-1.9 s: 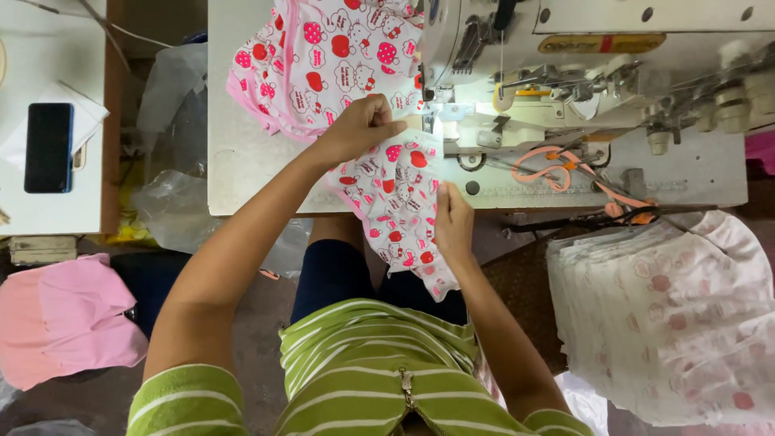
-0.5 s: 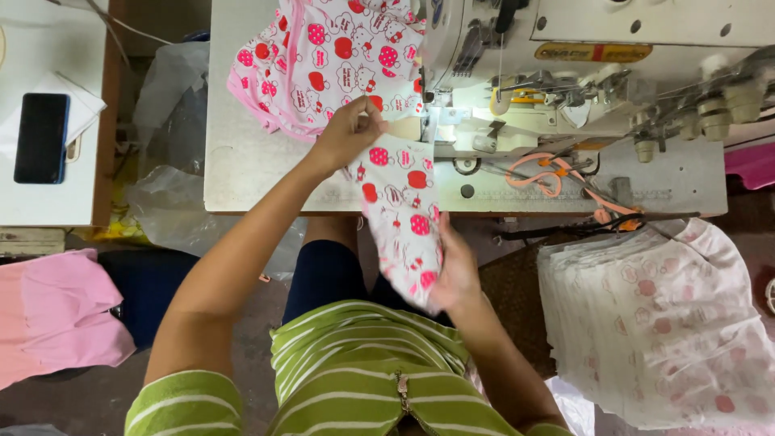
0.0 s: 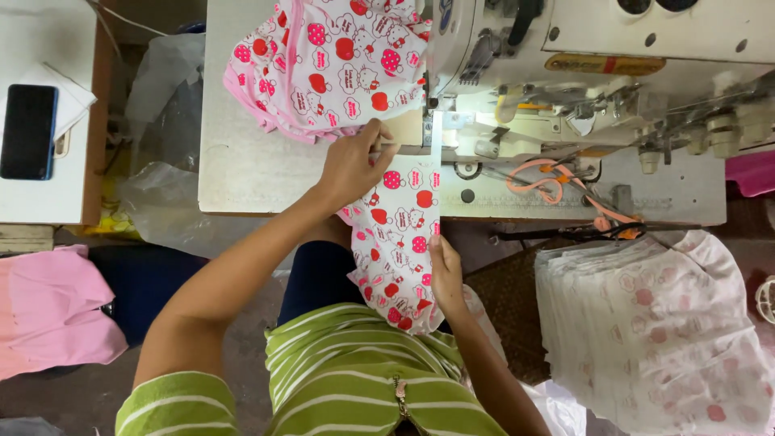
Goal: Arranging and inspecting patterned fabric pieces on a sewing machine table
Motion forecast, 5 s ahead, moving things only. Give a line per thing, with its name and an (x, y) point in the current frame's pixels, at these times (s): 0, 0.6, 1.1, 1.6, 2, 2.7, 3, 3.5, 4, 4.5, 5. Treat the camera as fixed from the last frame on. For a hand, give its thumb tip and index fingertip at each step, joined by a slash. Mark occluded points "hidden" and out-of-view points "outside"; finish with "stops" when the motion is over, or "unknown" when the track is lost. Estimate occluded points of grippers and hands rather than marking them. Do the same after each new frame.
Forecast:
white fabric piece with red apple print: (397, 236) (399, 190) (384, 150) (383, 140) (373, 150) (371, 136) (377, 131) (374, 164) (368, 121) (362, 77) (339, 68)
white fabric piece with red apple print: hidden hidden hidden hidden hidden hidden hidden hidden hidden (453, 309) (455, 252)
left hand: (393, 153)/(389, 141) (399, 102)/(390, 86) (409, 36)/(391, 30) (370, 64)/(340, 26) (300, 167)/(298, 164) (287, 74)/(288, 79) (352, 212)/(326, 186) (310, 190)/(307, 196) (310, 128)/(303, 138) (319, 45)/(303, 61) (294, 49)/(258, 33)
right hand: (435, 236)/(415, 237) (438, 192)/(435, 214) (432, 174)/(429, 197) (436, 151)/(428, 172) (442, 181)/(426, 191) (438, 167)/(430, 186) (436, 154)/(425, 172) (422, 260)/(424, 256) (436, 245)/(431, 265) (439, 163)/(432, 187) (473, 277)/(467, 283)

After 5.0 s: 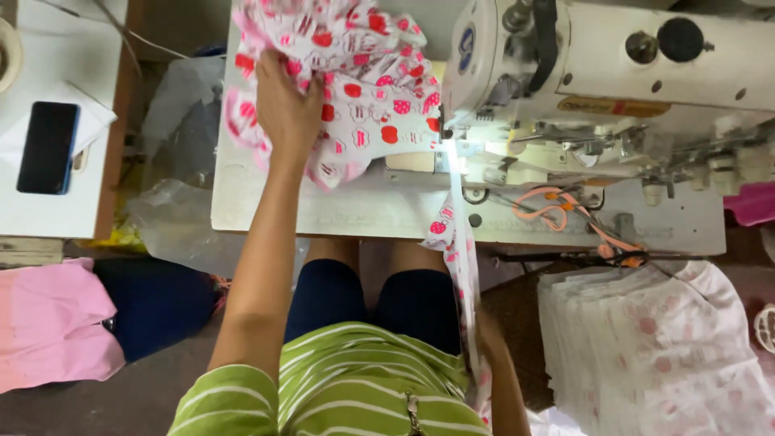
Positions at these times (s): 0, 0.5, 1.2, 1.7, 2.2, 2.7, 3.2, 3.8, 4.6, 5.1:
white fabric piece with red apple print: (460, 272) (425, 264) (406, 239) (427, 255) (432, 215) (427, 193) (422, 169) (422, 148) (407, 146) (396, 151)
left hand: (318, 76)/(285, 60) (361, 139)/(367, 148) (403, 140)/(405, 133) (409, 181)/(403, 178) (400, 142)/(393, 140) (409, 108)/(395, 112) (410, 47)/(394, 52) (407, 78)/(366, 48) (323, 76)/(324, 89) (337, 215)/(334, 209)
right hand: (479, 298)/(472, 304) (425, 300)/(422, 277) (458, 210)/(455, 207) (453, 274)/(437, 278) (454, 236)/(443, 255) (447, 212)/(445, 233) (443, 225)/(438, 245) (446, 194)/(435, 209) (443, 224)/(431, 232) (447, 192)/(434, 197)

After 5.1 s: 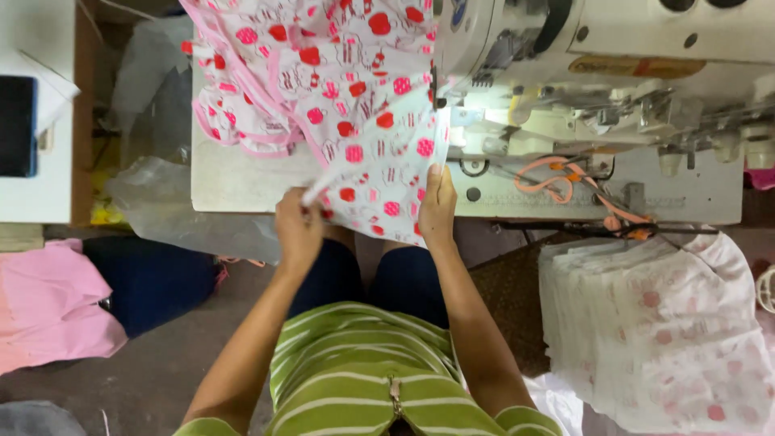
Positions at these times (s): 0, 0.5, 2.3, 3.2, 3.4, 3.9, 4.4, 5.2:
white fabric piece with red apple print: (369, 139) (369, 135) (365, 80) stops
white fabric piece with red apple print: hidden hidden (397, 250) (385, 210) (362, 226) (386, 198) (400, 235) (392, 187)
left hand: (319, 203)/(316, 196) (296, 143)/(292, 150) (356, 163)/(389, 192) (311, 125)/(315, 142) (344, 114)/(338, 114) (343, 106)/(342, 104) (366, 164)/(356, 161) (361, 95)/(349, 93)
right hand: (435, 176)/(422, 181) (430, 271)/(425, 288) (373, 325)/(379, 323) (432, 251)/(423, 250) (428, 241)/(429, 232) (451, 191)/(443, 189) (445, 266)/(426, 275) (442, 214)/(433, 233)

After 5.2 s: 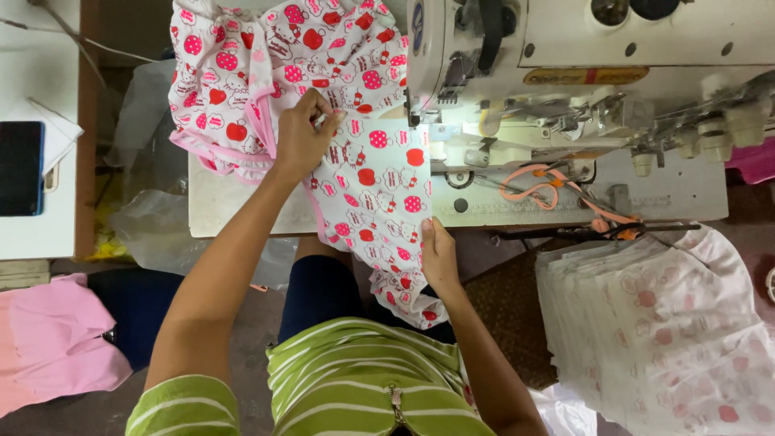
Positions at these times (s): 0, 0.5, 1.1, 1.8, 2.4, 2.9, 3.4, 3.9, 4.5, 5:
white fabric piece with red apple print: (378, 200) (354, 186) (361, 187) (354, 161) (365, 159) (356, 170) (348, 129) (345, 101) (338, 99) (338, 99)
white fabric piece with red apple print: hidden hidden hidden hidden hidden hidden (443, 349) (438, 281) (437, 298) (411, 237)
left hand: (342, 114)/(330, 113) (321, 56)/(318, 53) (300, 183)/(293, 186) (291, 91)/(283, 103) (347, 235)/(325, 210) (300, 196)/(294, 194) (291, 136)/(285, 135) (292, 88)/(286, 91) (423, 240)/(415, 237) (342, 220)/(346, 209)
right hand: (428, 222)/(422, 242) (419, 180)/(415, 199) (428, 193)/(417, 210) (422, 211)/(419, 231) (429, 168)/(421, 187) (430, 267)/(422, 290) (433, 236)/(425, 262) (451, 200)/(435, 197) (488, 376)/(495, 406) (501, 338)/(515, 332)

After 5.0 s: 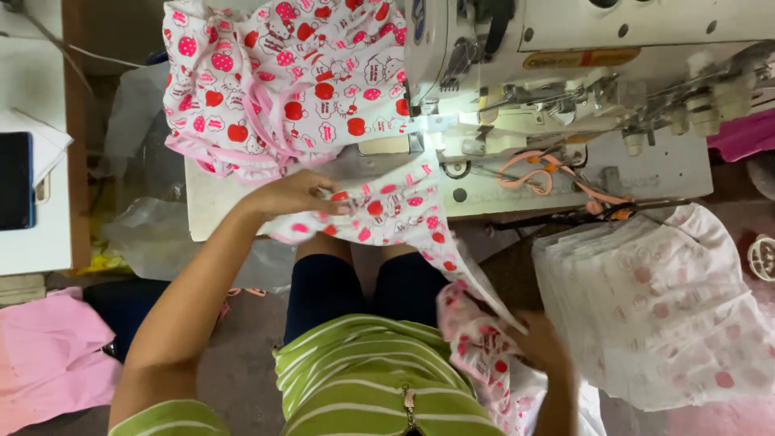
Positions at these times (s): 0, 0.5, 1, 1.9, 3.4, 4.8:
white fabric piece with red apple print: (412, 224) (385, 191) (393, 199) (396, 210) (367, 125) (365, 153)
left hand: (344, 208)/(347, 198) (346, 142)/(350, 139) (347, 146)/(343, 141) (351, 135)/(342, 120) unknown
right hand: (503, 319)/(516, 312) (429, 186)/(425, 186) (437, 191)/(429, 196) (437, 211)/(431, 233) (423, 165)/(413, 183) (432, 214)/(418, 229)

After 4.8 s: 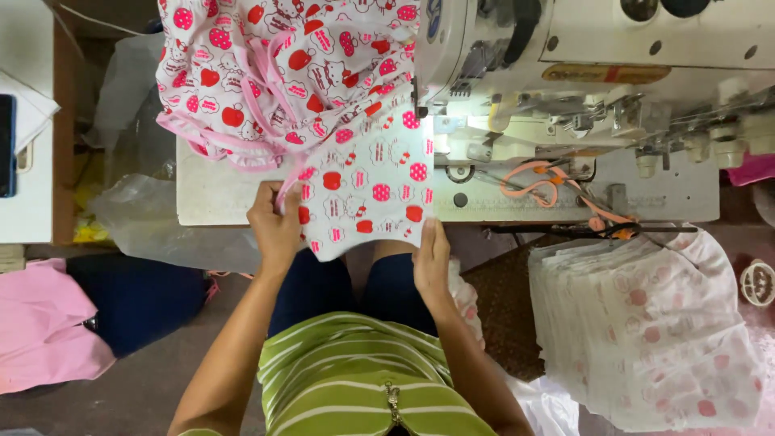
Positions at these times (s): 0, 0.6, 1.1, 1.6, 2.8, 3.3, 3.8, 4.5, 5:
white fabric piece with red apple print: (363, 157) (354, 114) (356, 90) (317, 91) (317, 91) (317, 91) (317, 91) hidden hidden
white fabric piece with red apple print: hidden (454, 286) (425, 253) (452, 303) (388, 210) (390, 247) (389, 219) (370, 171) (365, 185)
left hand: (296, 187)/(293, 194) (287, 101)/(278, 111) (330, 70)/(298, 31) (407, 197)/(403, 198) (369, 142)/(360, 134) (375, 163)/(364, 151) (382, 112)/(360, 100) (356, 42)/(326, 15) (286, 184)/(284, 189)
right hand: (429, 221)/(414, 235) (427, 214)/(414, 241) (438, 206)/(431, 187) (529, 399)/(520, 379) (435, 211)/(424, 221) (433, 253)/(418, 267) (434, 216)/(432, 239) (423, 162)/(419, 188) (426, 183)/(411, 202)

